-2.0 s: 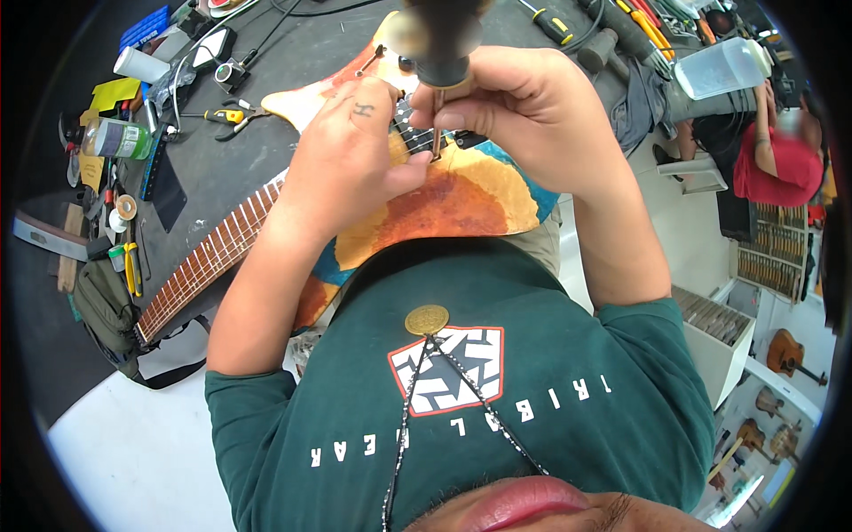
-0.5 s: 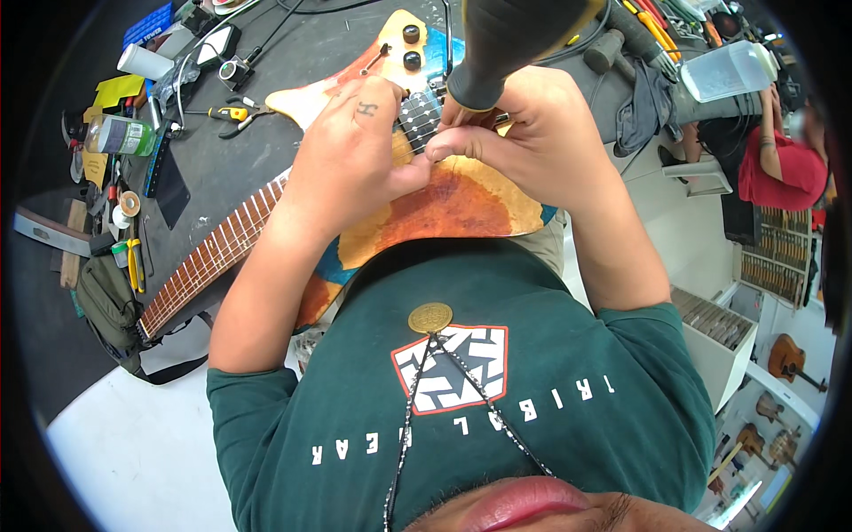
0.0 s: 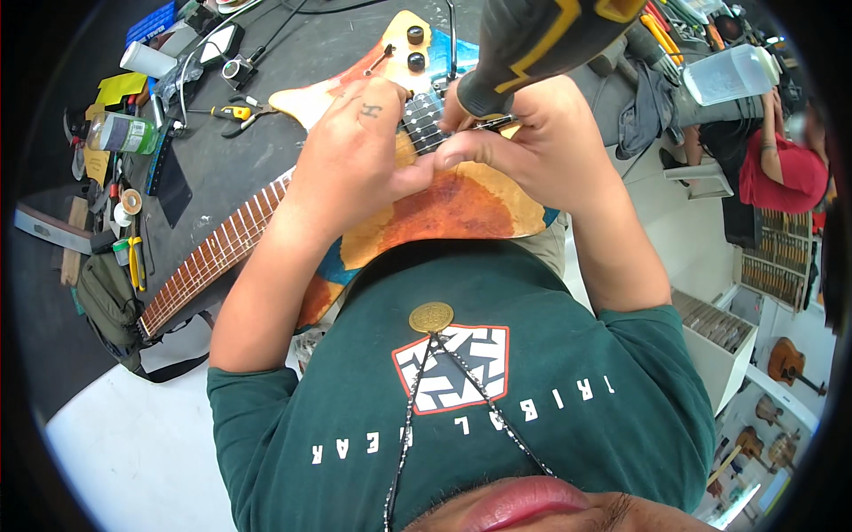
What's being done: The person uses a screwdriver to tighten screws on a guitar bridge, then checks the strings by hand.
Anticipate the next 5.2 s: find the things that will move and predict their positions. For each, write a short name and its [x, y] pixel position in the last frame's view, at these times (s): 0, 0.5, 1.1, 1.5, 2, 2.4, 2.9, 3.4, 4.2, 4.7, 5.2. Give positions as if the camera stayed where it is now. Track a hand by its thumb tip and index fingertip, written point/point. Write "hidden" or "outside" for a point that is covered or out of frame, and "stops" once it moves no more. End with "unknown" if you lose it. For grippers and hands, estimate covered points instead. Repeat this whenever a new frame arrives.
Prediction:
large black and yellow screwdriver: [506, 69] [510, 73] [520, 84] [507, 72] [513, 80] [485, 73] [487, 72] [485, 70] [478, 73] [475, 71] [622, 5]
right hand: [449, 136]/[435, 108] [446, 144]/[438, 114] [455, 151]/[444, 127] [445, 142]/[432, 104] [442, 152]/[438, 109] [444, 146]/[432, 99] [438, 144]/[430, 105] [438, 148]/[431, 113] [446, 145]/[436, 120] [432, 140]/[450, 120] [531, 60]/[542, 37]

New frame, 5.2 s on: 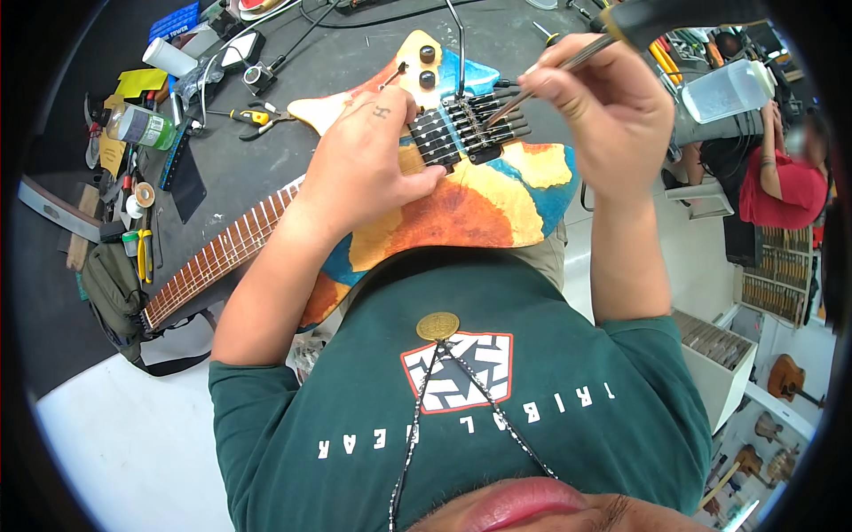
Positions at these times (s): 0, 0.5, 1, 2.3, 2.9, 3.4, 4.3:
large black and yellow screwdriver: [615, 29] outside [254, 10] [197, 131] [210, 124] [218, 121] [215, 110]
left hand: [428, 165]/[414, 116] [374, 92]/[367, 65] [340, 1]/outside [206, 116]/[250, 111] [223, 111]/[266, 109] [233, 108]/[277, 107] [236, 94]/[280, 96]
right hand: [533, 81]/[543, 61] outside/[593, 0] [387, 20]/[381, 11] [474, 154]/[436, 104] [474, 155]/[441, 103] [475, 158]/[440, 104] [469, 154]/[442, 104]

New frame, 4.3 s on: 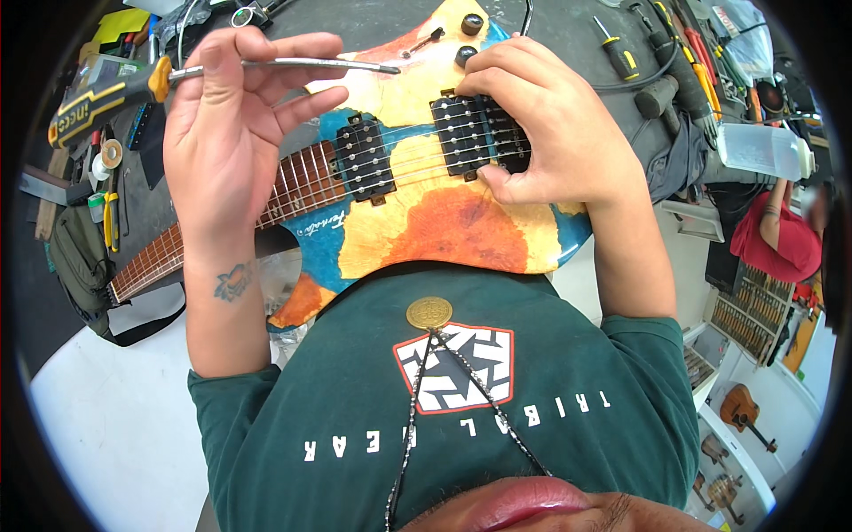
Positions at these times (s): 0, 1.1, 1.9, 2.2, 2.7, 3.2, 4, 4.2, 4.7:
large black and yellow screwdriver: [173, 77] [102, 199] [76, 195] [77, 182] [101, 85] outside [388, 6] outside outside
small metal screw: hidden hidden [376, 104] [394, 101] [424, 82] [440, 75] [445, 100] [446, 108] hidden
left hand: [205, 53]/[264, 57] [112, 167]/[157, 153] [108, 160]/[156, 120] [115, 144]/[163, 107] [273, 50]/[285, 48] [420, 23]/[409, 21] [434, 82]/[437, 71] [438, 75]/[449, 57] [461, 72]/[471, 64]
right hand: [494, 155]/[477, 92] outside [375, 143]/[371, 119] [406, 134]/[394, 115] [428, 107]/[445, 74] [488, 162]/[473, 83] [485, 172]/[474, 96] [484, 170]/[474, 94] [484, 165]/[472, 90]

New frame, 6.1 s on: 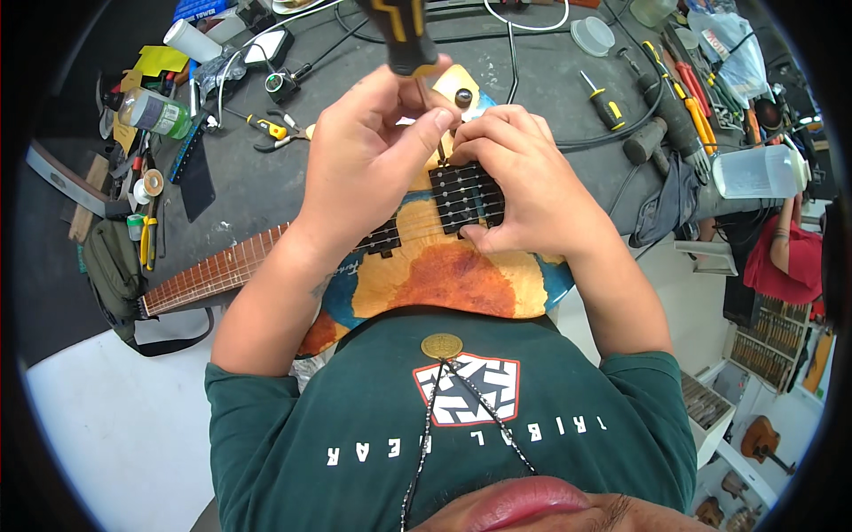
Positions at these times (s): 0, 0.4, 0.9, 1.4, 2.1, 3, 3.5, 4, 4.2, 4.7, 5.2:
large black and yellow screwdriver: [411, 56] [339, 12] [381, 48] [368, 44] [347, 47] [339, 43] [364, 57] [395, 73] [415, 76] [421, 79] [443, 79]
left hand: [449, 120]/[441, 62] [367, 42]/outside [430, 91]/[431, 68] [420, 86]/[415, 65] [419, 72]/[402, 25] [354, 43]/[367, 13] [388, 66]/[390, 37] outside [446, 18]/outside [399, 25]/outside [397, 44]/outside

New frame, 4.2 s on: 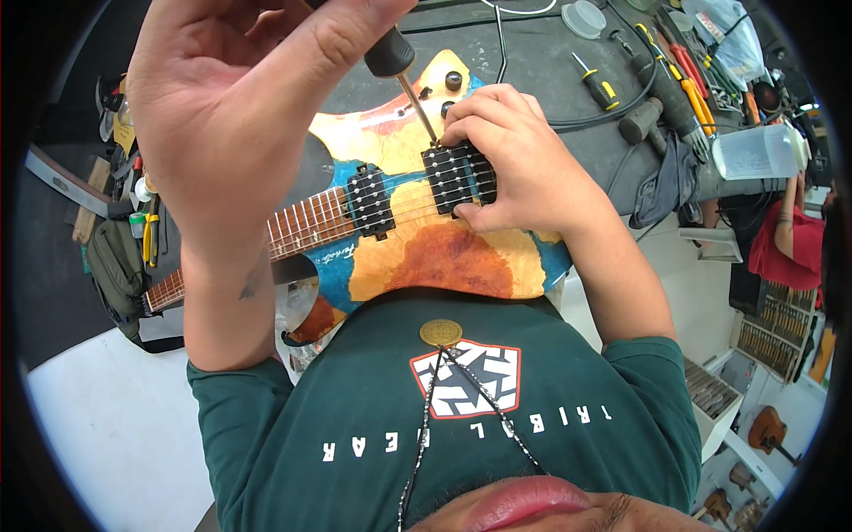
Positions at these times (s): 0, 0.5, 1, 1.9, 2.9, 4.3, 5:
large black and yellow screwdriver: [387, 51] [391, 52] [414, 51] [389, 46] [410, 40] [422, 44] [420, 50]
left hand: outside [365, 3]/outside [366, 21]/outside [285, 17]/outside [339, 18]/outside [425, 86]/[419, 33] [438, 95]/[432, 43]

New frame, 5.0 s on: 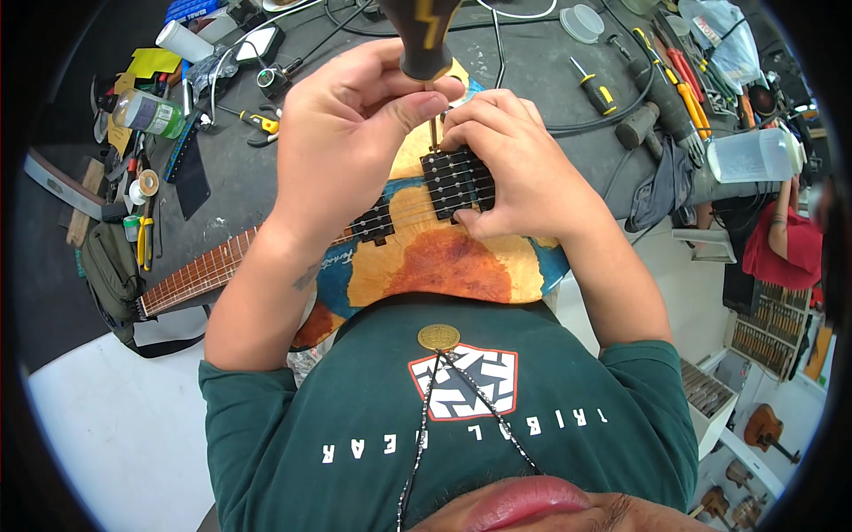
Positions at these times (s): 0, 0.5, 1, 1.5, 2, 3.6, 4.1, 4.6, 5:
large black and yellow screwdriver: [425, 53] [391, 59] [399, 60] [443, 53] [493, 55] [409, 52] [408, 58] [418, 57] [404, 53]
left hand: [442, 100]/[437, 47] [433, 105]/[434, 65] [435, 106]/[438, 59] [446, 111]/[456, 69] [464, 121]/[475, 92] [430, 103]/[430, 78] [427, 110]/[425, 78] [431, 104]/[434, 64] [425, 96]/[435, 62]

